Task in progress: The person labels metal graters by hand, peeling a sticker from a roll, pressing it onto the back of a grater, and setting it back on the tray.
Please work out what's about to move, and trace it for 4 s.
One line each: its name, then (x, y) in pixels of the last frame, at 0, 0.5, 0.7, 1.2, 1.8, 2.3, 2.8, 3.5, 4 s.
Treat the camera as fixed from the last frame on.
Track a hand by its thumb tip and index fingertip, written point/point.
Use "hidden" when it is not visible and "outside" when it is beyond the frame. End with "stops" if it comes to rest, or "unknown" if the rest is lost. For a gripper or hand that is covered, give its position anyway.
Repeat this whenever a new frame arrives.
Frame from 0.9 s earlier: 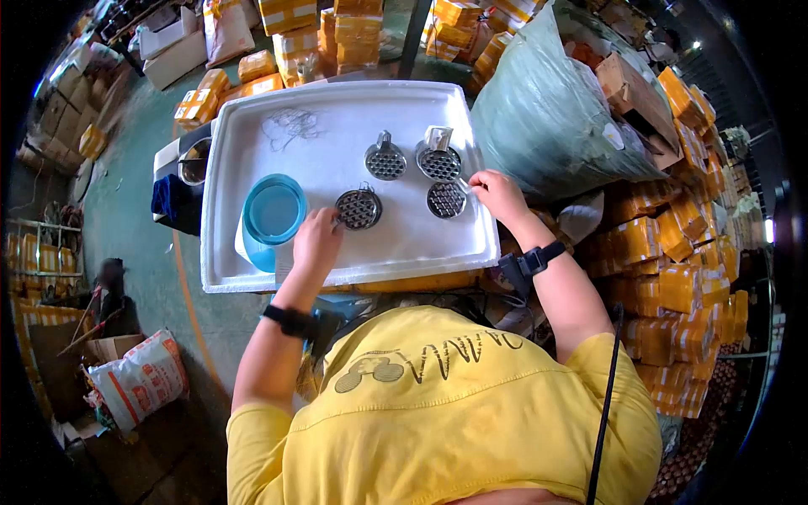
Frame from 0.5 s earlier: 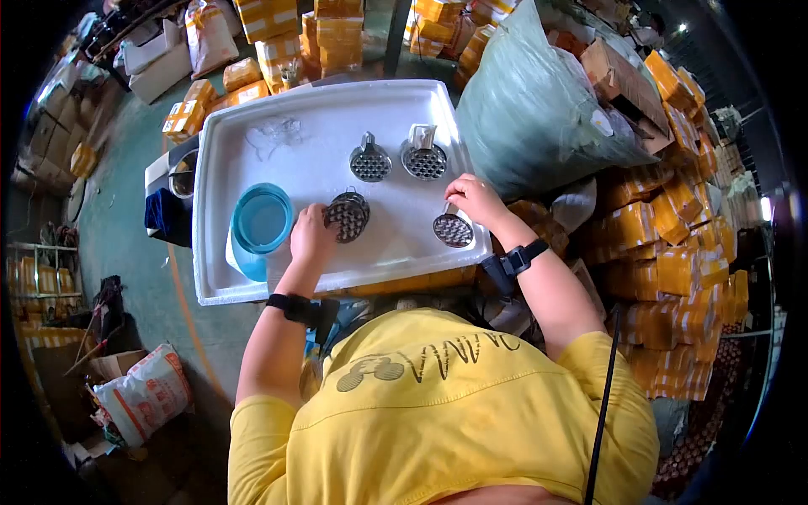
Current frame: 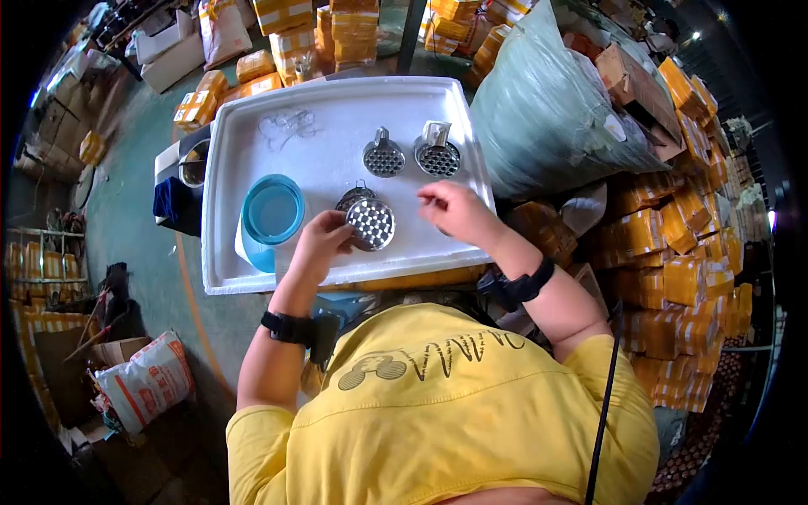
round perforated metal grater disc: (370, 223) (360, 233) (368, 217) (370, 214) (375, 213) (375, 213) (375, 213) (375, 213) (393, 217)
white rectangular sticker: hidden hidden hidden hidden (323, 257) (325, 256) (314, 247) (444, 184) (463, 202)
left hand: (352, 226)/(351, 219) (342, 234)/(341, 229) (283, 238)/(278, 238) (289, 269)/(278, 264) (301, 245)/(323, 246) (302, 237)/(317, 250) (286, 227)/(306, 228) (350, 224)/(343, 216) (383, 220)/(378, 206)
right hand: (422, 214)/(420, 196) (370, 228)/(360, 205) (375, 203)/(368, 190) (352, 246)/(342, 231) (332, 252)/(319, 234) (327, 239)/(323, 232) (324, 226)/(319, 223) (457, 191)/(464, 180) (477, 206)/(478, 201)

